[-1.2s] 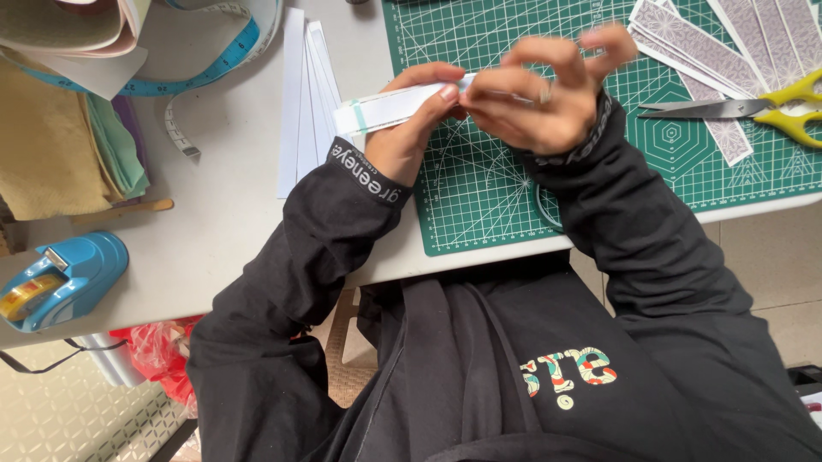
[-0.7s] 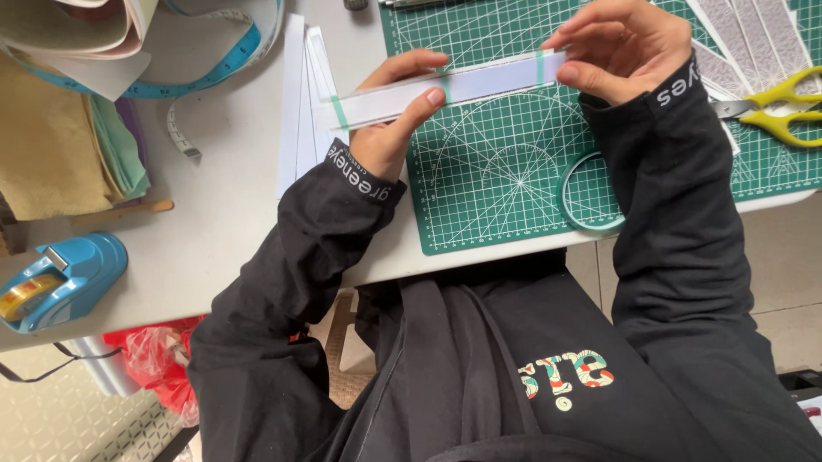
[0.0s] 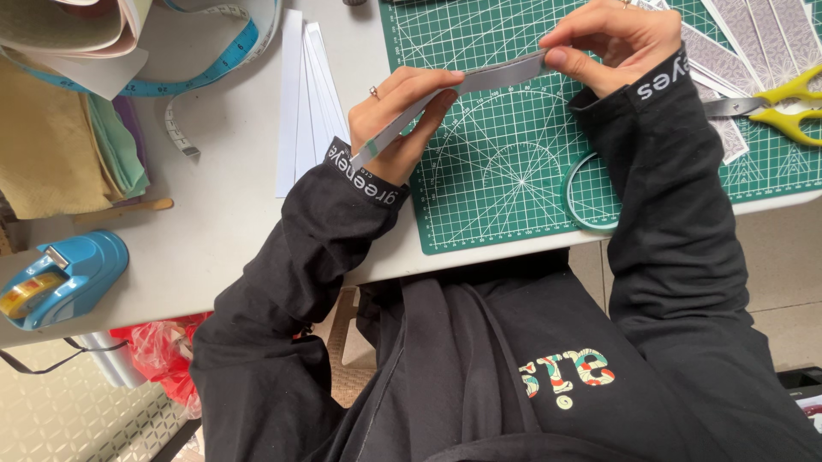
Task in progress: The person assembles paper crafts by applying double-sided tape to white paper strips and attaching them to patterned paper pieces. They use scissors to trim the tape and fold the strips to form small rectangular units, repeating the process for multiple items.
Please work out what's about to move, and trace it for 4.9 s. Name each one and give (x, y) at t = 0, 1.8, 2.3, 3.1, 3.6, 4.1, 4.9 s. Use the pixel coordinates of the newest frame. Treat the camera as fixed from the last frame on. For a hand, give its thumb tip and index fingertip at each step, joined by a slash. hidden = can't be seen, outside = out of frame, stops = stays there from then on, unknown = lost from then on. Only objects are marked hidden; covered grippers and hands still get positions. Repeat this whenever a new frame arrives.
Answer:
white paper strip unit with green tape bands: (455, 82) (464, 70) outside outside hidden hidden outside
plain white paper strip: (289, 103) (289, 103) (289, 103) (289, 103) (289, 103) (281, 100) (312, 103)
left hand: (452, 99)/(459, 72) (437, 86)/(440, 55) (414, 1)/outside outside (522, 177)/(544, 152) (287, 147)/(268, 113) (281, 135)/(282, 116)
right hand: (551, 54)/(551, 40) (554, 54)/(571, 15) unknown

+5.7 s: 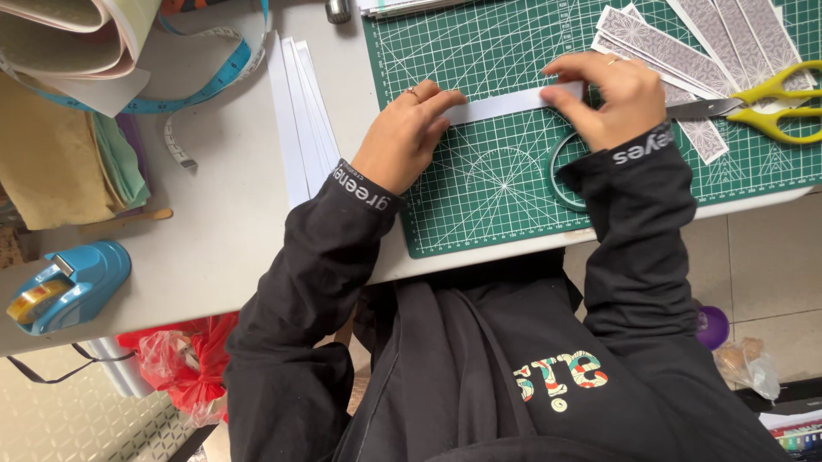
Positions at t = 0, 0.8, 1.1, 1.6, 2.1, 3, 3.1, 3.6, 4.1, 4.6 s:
plain white paper strip: (498, 105) (500, 120) (501, 135) (491, 119) (498, 104) (475, 107) (473, 108) (478, 107) (485, 101) (482, 102)
gray patterned paper strip: (670, 53) (666, 35) (687, 10) (492, 102) (503, 91) (477, 117) (475, 118) (479, 116) (485, 91) (482, 91)
left hand: (444, 122)/(462, 98) (445, 124)/(458, 118) (457, 128)/(467, 126) (464, 127)/(468, 110) (454, 117)/(461, 100) (407, 136)/(417, 109) (404, 137)/(415, 112) (403, 135)/(417, 112) (402, 122)/(419, 98) (399, 119)/(416, 97)
right hand: (549, 94)/(554, 80) (686, 60)/(689, 50) (700, 20)/(699, 10) (504, 93)/(498, 77) (574, 97)/(584, 69) (550, 101)/(550, 80) (557, 101)/(555, 81) (563, 103)/(562, 82) (575, 102)/(576, 80) (572, 98)/(575, 80)

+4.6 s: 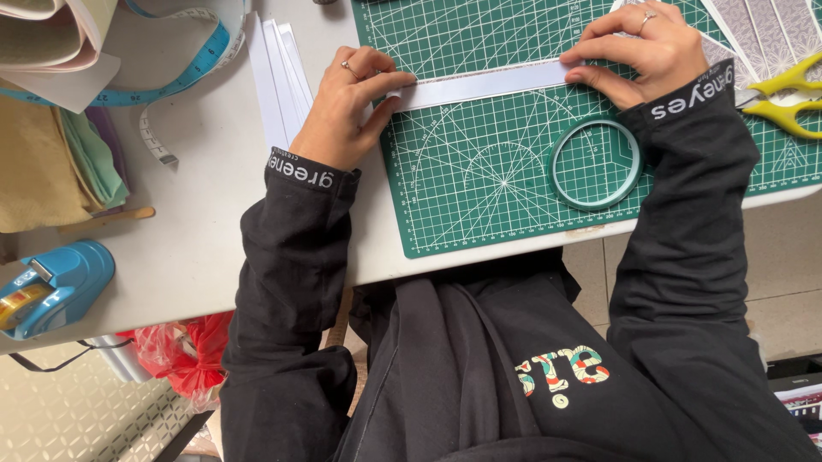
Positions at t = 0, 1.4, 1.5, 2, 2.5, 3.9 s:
gray patterned paper strip: (482, 74) (484, 96) stops
right hand: (576, 80)/(580, 60) (578, 72)/(581, 58) (586, 68)/(583, 55) stops

